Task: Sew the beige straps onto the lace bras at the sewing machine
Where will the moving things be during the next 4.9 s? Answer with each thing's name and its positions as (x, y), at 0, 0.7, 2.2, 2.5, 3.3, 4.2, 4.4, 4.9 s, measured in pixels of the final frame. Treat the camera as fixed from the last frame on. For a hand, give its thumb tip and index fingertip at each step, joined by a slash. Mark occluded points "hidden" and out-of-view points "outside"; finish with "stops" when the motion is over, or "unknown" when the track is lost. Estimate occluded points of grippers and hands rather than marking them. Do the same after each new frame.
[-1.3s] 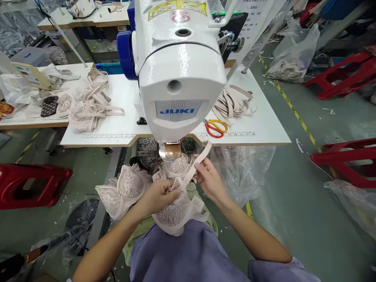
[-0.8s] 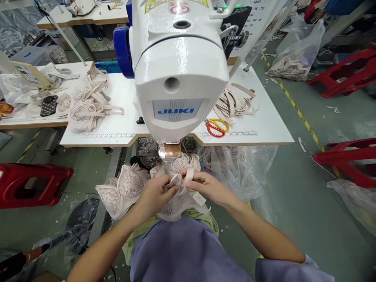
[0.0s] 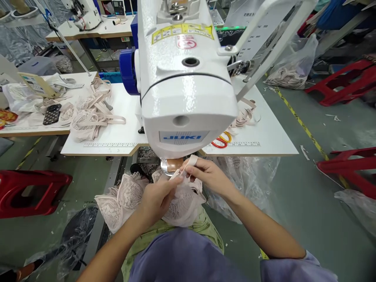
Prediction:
beige lace bra: (183, 201) (175, 195) (184, 182) (184, 180) (184, 179) (187, 178) (190, 178) (191, 177)
beige bra strap: (188, 164) (177, 166) hidden hidden hidden hidden hidden hidden
left hand: (173, 188)/(179, 179) (175, 177)/(182, 173) (171, 171)/(174, 168) (168, 172)/(172, 170) (167, 175)/(168, 164) (184, 177)/(181, 160) stops
right hand: (186, 167)/(180, 170) (177, 146)/(178, 148) (177, 143)/(177, 142) (175, 143)/(174, 142) (180, 144)/(178, 144) (181, 144)/(179, 143) stops

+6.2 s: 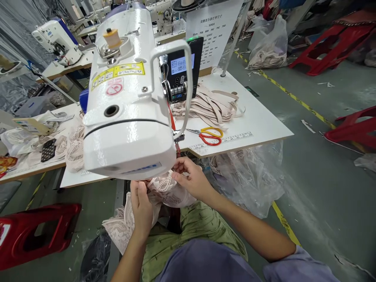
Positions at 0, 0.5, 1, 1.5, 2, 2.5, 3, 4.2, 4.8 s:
beige lace bra: (170, 189) (195, 216) (180, 236) (178, 225) (181, 229) (169, 219) (159, 215) (167, 209) (170, 211)
beige bra strap: hidden (174, 173) (114, 215) (98, 221) (169, 222) (159, 212) (151, 203) (173, 217) (181, 219)
left hand: (141, 182)/(149, 181) (152, 191)/(162, 194) (81, 195)/(83, 203) (61, 208)/(64, 215) (167, 225)/(168, 236) (181, 243)/(181, 221) (167, 219)/(174, 225) (170, 215)/(170, 206) (176, 223)/(176, 214)
right hand: (172, 173)/(173, 166) (181, 190)/(178, 186) (196, 223)/(198, 227) (213, 202)/(216, 192) (168, 222)/(168, 218) (177, 199)/(179, 200) (175, 222)/(173, 212) (177, 216)/(172, 214) (182, 219)/(181, 220)

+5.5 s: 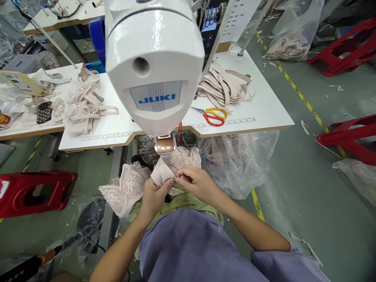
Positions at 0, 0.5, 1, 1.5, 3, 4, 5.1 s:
beige lace bra: (169, 172) (168, 170) (170, 170) (173, 168) (159, 153) stops
beige bra strap: (176, 177) (180, 172) (179, 177) (174, 188) hidden hidden hidden
left hand: (173, 179)/(174, 177) (171, 177)/(172, 180) (174, 180)/(174, 184) (177, 175)/(175, 181) (160, 166)/(168, 152) (164, 165)/(167, 146) (167, 159)/(163, 143)
right hand: (177, 178)/(177, 181) (183, 177)/(182, 173) (183, 179)/(184, 178) (178, 176)/(178, 177) (170, 146)/(175, 149) (179, 146)/(168, 146) unknown

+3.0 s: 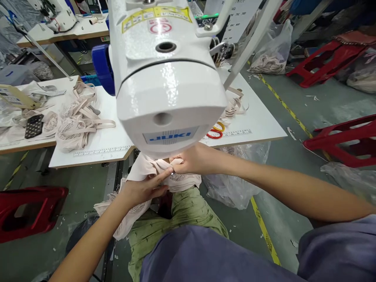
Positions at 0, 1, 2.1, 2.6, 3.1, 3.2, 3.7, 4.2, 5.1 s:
beige lace bra: (162, 172) (162, 173) (163, 172) (165, 173) (165, 173) (166, 172) (165, 171) (198, 197) (178, 194)
left hand: (162, 185)/(171, 171) (168, 186)/(170, 165) (170, 178)/(166, 161) (168, 179)/(165, 162) (167, 178)/(164, 161) (169, 178)/(165, 160) (169, 182)/(149, 160) (189, 224)/(192, 203) (177, 196)/(179, 206)
right hand: (174, 166)/(179, 170) (183, 166)/(172, 166) unknown

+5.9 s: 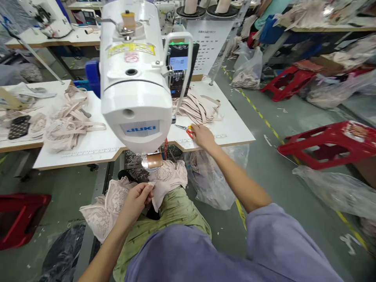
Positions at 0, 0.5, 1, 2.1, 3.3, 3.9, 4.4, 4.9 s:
beige lace bra: (164, 183) (156, 188) (156, 189) (152, 189) (163, 194) (151, 174) (151, 171) (150, 171)
beige bra strap: hidden hidden hidden hidden (172, 172) (158, 164) stops
red and yellow scissors: (189, 131) (186, 197) (176, 203) (170, 203) (194, 127) stops
left hand: (153, 184)/(151, 194) (150, 185)/(151, 194) (151, 190)/(153, 197) (145, 187)/(146, 196) (148, 207)/(163, 183) (160, 189)/(156, 166) (153, 183)/(154, 161) (152, 182)/(151, 160)
right hand: (193, 132)/(192, 126) (191, 201)/(186, 189) (179, 205)/(173, 197) (173, 206)/(169, 198) (169, 177)/(170, 181) (159, 155)/(158, 150) (156, 144)/(156, 146) (155, 145)/(152, 145)

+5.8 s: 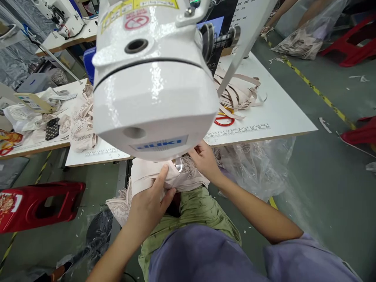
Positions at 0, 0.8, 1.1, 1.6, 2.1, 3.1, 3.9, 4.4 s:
beige lace bra: (167, 175) (167, 174) (168, 172) (189, 190) (197, 189) (190, 170) stops
beige lace bra: (120, 205) (120, 205) (120, 205) (120, 205) (120, 205) (134, 205) (242, 252) (211, 231)
left hand: (171, 189)/(166, 166) (175, 188)/(170, 164) (175, 188)/(157, 162) (216, 230)/(200, 196) (200, 222)/(183, 197) (127, 207)/(126, 207) (190, 188)/(194, 188) (190, 194)/(190, 203)
right hand: (187, 145)/(184, 144) (188, 159)/(187, 157) (183, 168)/(186, 161) (202, 184)/(200, 191) (212, 186)/(208, 189) (223, 177)/(224, 171) (217, 211)/(228, 212) (227, 111)/(231, 111)

